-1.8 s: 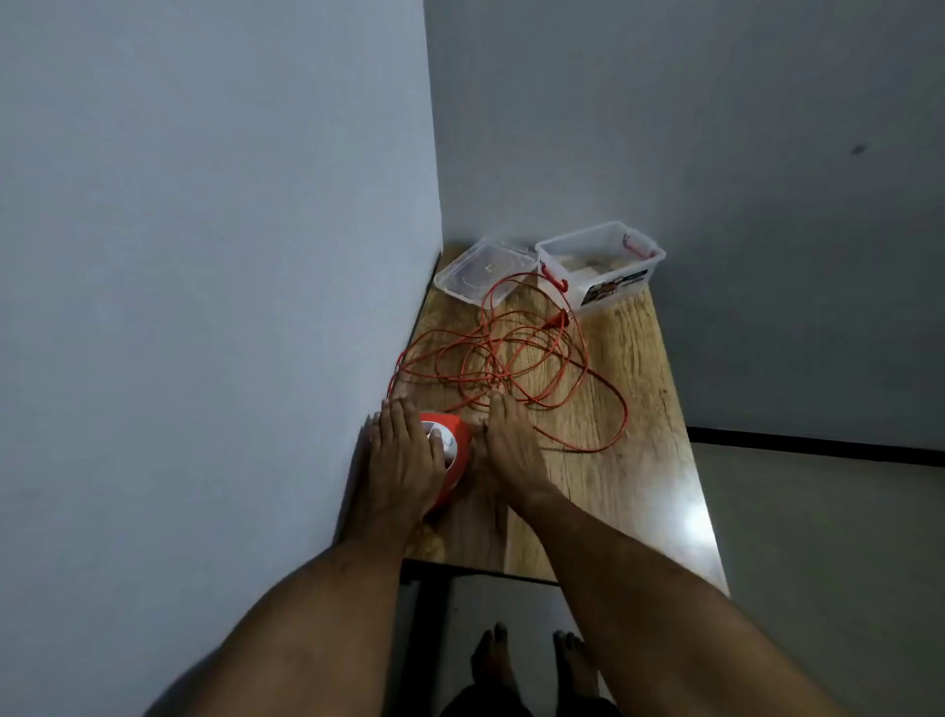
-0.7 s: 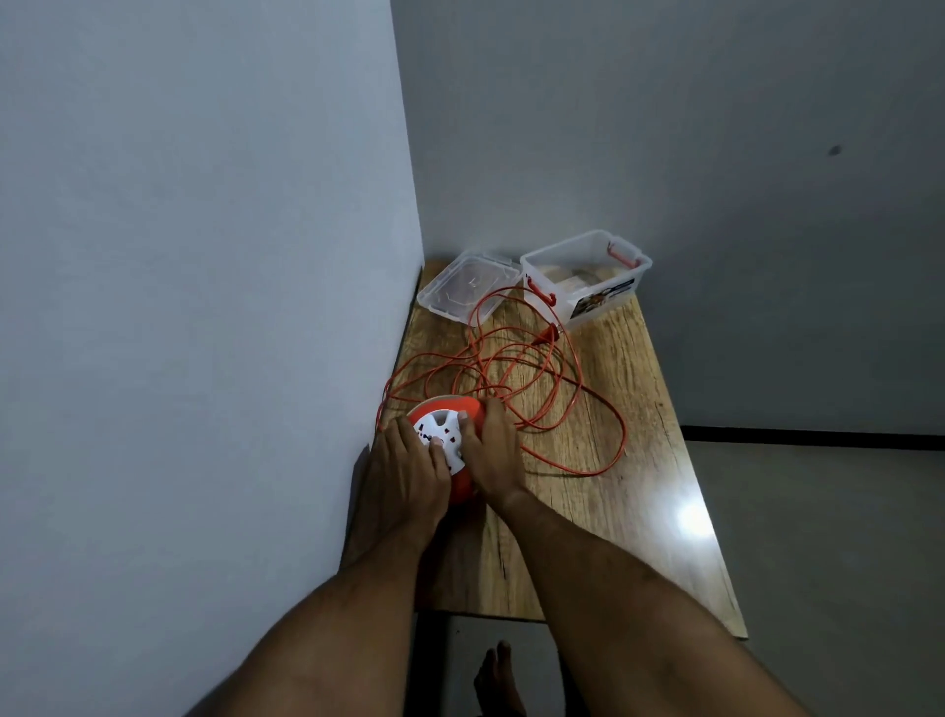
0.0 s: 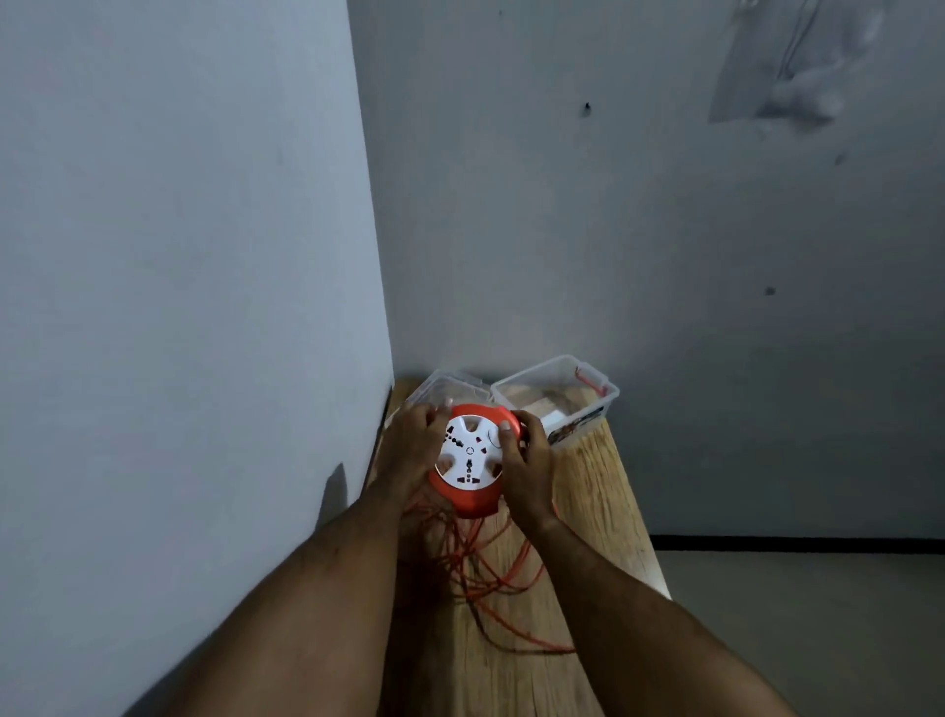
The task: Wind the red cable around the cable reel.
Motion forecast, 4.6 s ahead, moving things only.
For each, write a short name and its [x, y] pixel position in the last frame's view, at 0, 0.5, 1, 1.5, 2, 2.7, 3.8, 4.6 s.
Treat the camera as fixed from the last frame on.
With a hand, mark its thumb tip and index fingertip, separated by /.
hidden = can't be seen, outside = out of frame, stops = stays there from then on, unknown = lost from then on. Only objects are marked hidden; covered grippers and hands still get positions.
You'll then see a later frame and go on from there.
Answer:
red and white cable reel: [471, 455] [498, 415] [496, 409] [518, 419] [515, 438] stops
red cable: [475, 554] [496, 527] [495, 523] [487, 528] [491, 537] [489, 545] stops
left hand: [450, 398]/[442, 421] [512, 361]/[479, 386] [527, 354]/[493, 373] [532, 367]/[497, 387] [534, 379]/[496, 400] [541, 379]/[505, 397] stops
right hand: [503, 422]/[505, 412] [522, 394]/[539, 365] [504, 426]/[481, 392] [508, 395]/[538, 406] [503, 477]/[487, 429] [500, 446]/[513, 406] [501, 469]/[511, 407] [514, 429]/[524, 425]

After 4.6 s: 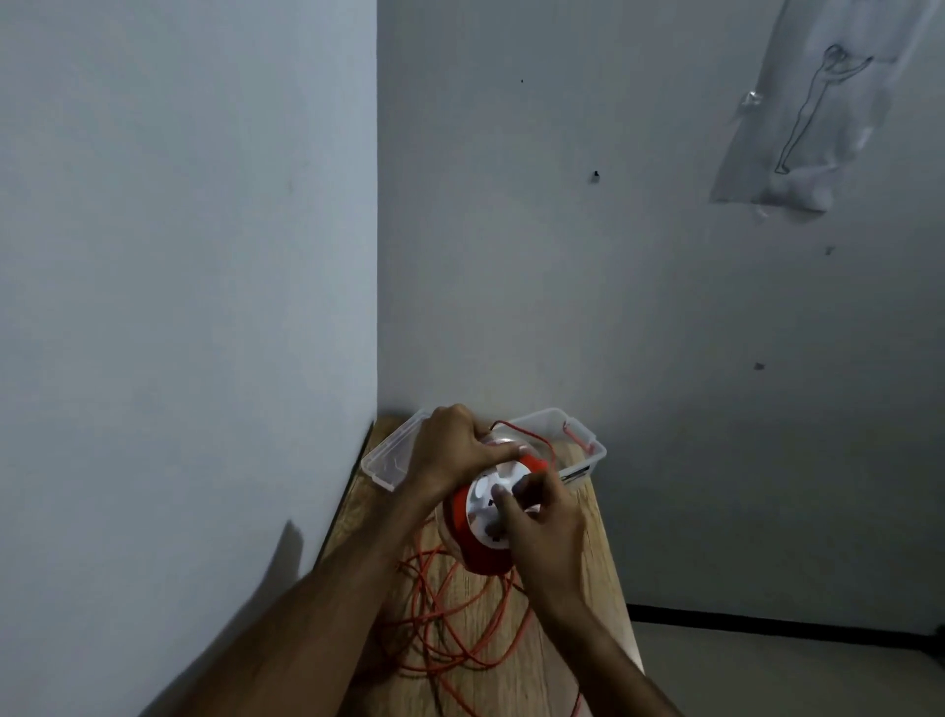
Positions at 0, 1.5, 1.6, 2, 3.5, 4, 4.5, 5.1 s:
red and white cable reel: [496, 506] [504, 499] [497, 494] [494, 513] [495, 530] stops
red cable: [455, 624] [451, 623] [446, 621] [454, 627] [447, 640] stops
left hand: [528, 441]/[490, 456] [535, 441]/[495, 451] [529, 432]/[496, 443] [541, 454]/[502, 458] [538, 473]/[492, 481] [532, 471]/[487, 489] [520, 464]/[480, 480] [531, 467]/[484, 486]
right hand: [498, 490]/[509, 487] [499, 493]/[529, 483] [505, 511]/[500, 486] [510, 541]/[482, 530] [489, 576]/[490, 501] [476, 521]/[517, 500] [507, 549]/[500, 507] [473, 546]/[495, 497]

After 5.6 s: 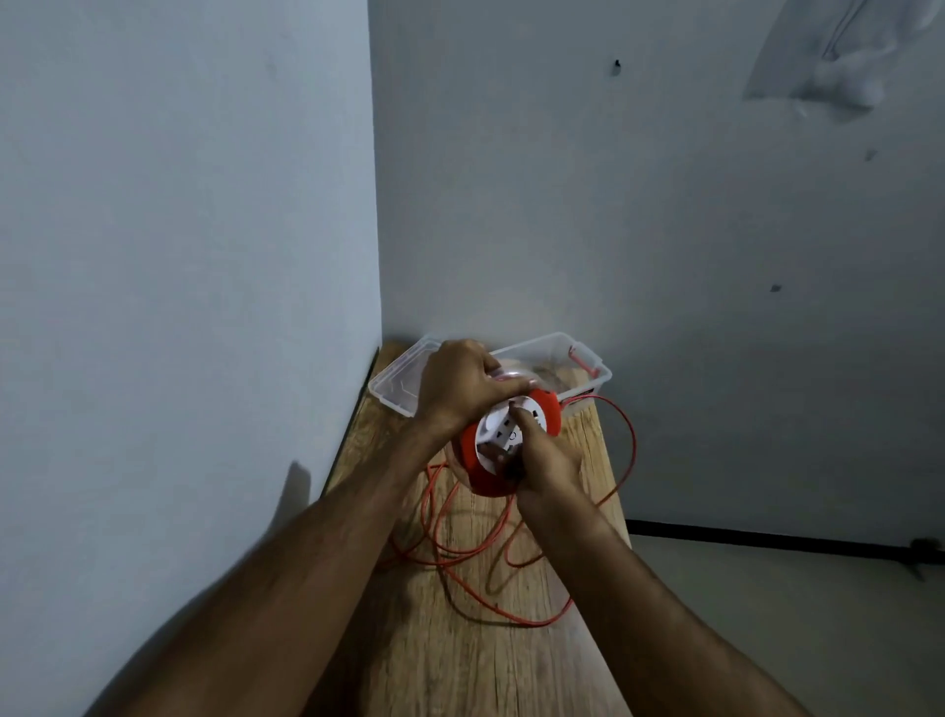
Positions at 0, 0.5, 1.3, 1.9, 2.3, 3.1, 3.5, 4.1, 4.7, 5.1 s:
left hand: [536, 375]/[501, 379] [535, 375]/[492, 396] [540, 375]/[503, 386] [533, 369]/[499, 379] [530, 367]/[493, 379] [545, 372]/[507, 380] [531, 366]/[499, 377] [539, 377]/[500, 387] [541, 379]/[505, 385] [528, 365]/[495, 373]
right hand: [509, 408]/[517, 428] [507, 472]/[485, 436] [492, 415]/[530, 415] [511, 472]/[494, 411] [485, 459]/[495, 398] [516, 398]/[528, 427] [502, 461]/[489, 426] [500, 466]/[492, 411] [500, 409]/[525, 428] [496, 450]/[500, 423]

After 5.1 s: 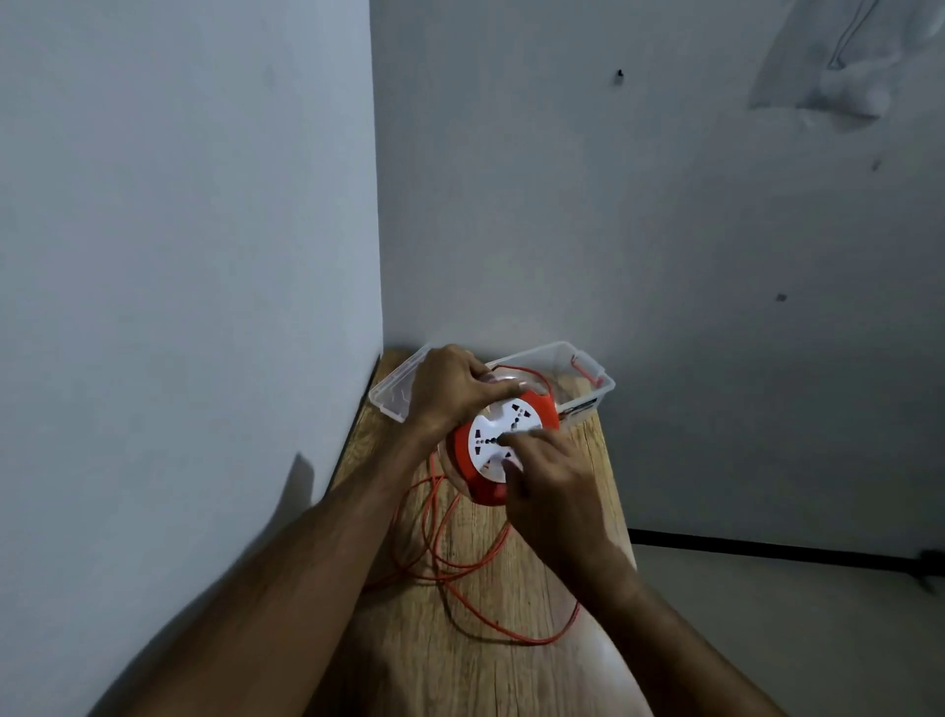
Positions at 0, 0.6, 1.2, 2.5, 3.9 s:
right hand: [496, 466]/[501, 438] [521, 482]/[479, 459] [485, 443]/[517, 405] [485, 457]/[497, 410] [513, 493]/[488, 441]

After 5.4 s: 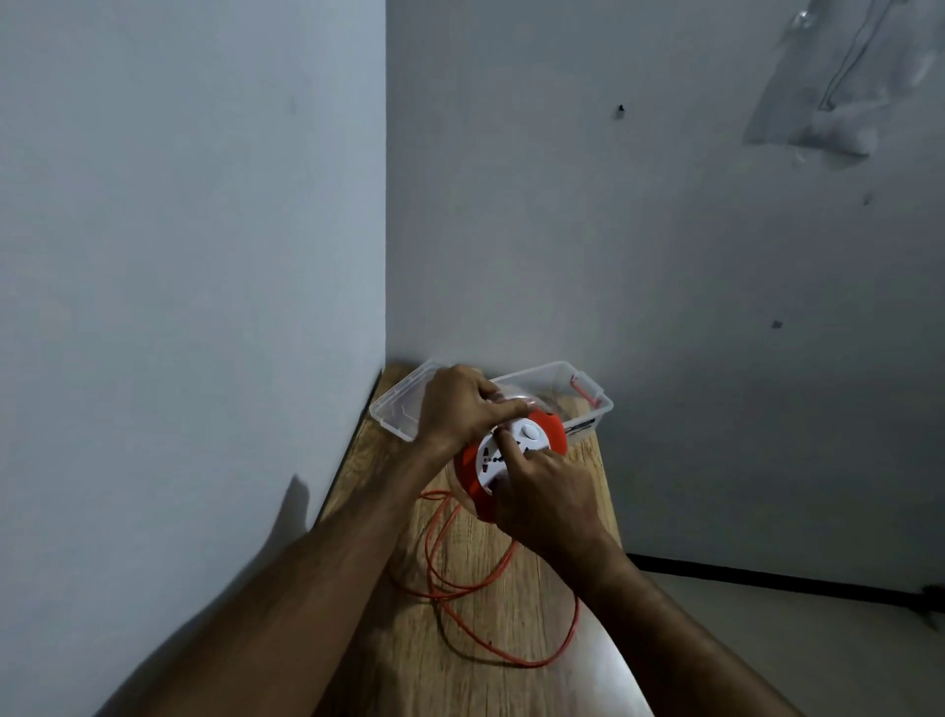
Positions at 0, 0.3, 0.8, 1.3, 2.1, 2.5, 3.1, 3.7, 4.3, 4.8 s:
left hand: [534, 398]/[502, 401] [529, 393]/[496, 401] [532, 402]/[499, 407] [525, 400]/[497, 402] [530, 397]/[498, 402] [535, 411]/[494, 426] [524, 396]/[493, 398] [531, 396]/[500, 399] [544, 408]/[506, 408] [519, 389]/[489, 399]
right hand: [478, 486]/[502, 419] [479, 460]/[502, 422] [509, 420]/[509, 455] [501, 502]/[486, 463] [480, 466]/[503, 422] [490, 451]/[509, 445] [494, 507]/[486, 434] [482, 462]/[507, 423] [511, 414]/[520, 463] [507, 458]/[518, 433]

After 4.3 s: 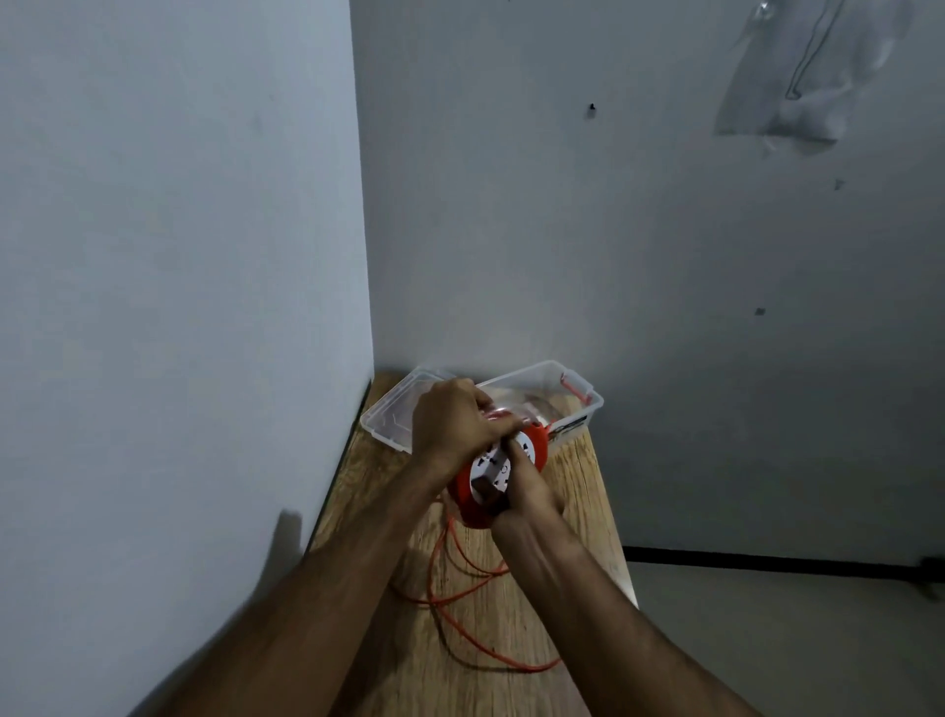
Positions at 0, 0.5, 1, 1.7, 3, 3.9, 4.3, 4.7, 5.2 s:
red cable: [447, 597] [445, 597] [448, 596] [439, 597] [438, 600] [437, 585] [438, 585] [439, 585] [434, 571]
left hand: [531, 411]/[494, 413] [505, 393]/[477, 405] [513, 406]/[485, 408] [517, 397]/[487, 403] [515, 409]/[487, 404] [521, 400]/[489, 400] [513, 397]/[484, 400] [522, 409]/[494, 413] [515, 393]/[486, 398]
right hand: [499, 419]/[512, 467] [497, 465]/[507, 439] [484, 514]/[464, 471] [475, 452]/[507, 423] [461, 497]/[479, 432] [502, 426]/[505, 459] [483, 509]/[470, 463] [501, 506]/[473, 457] [471, 449]/[502, 417]

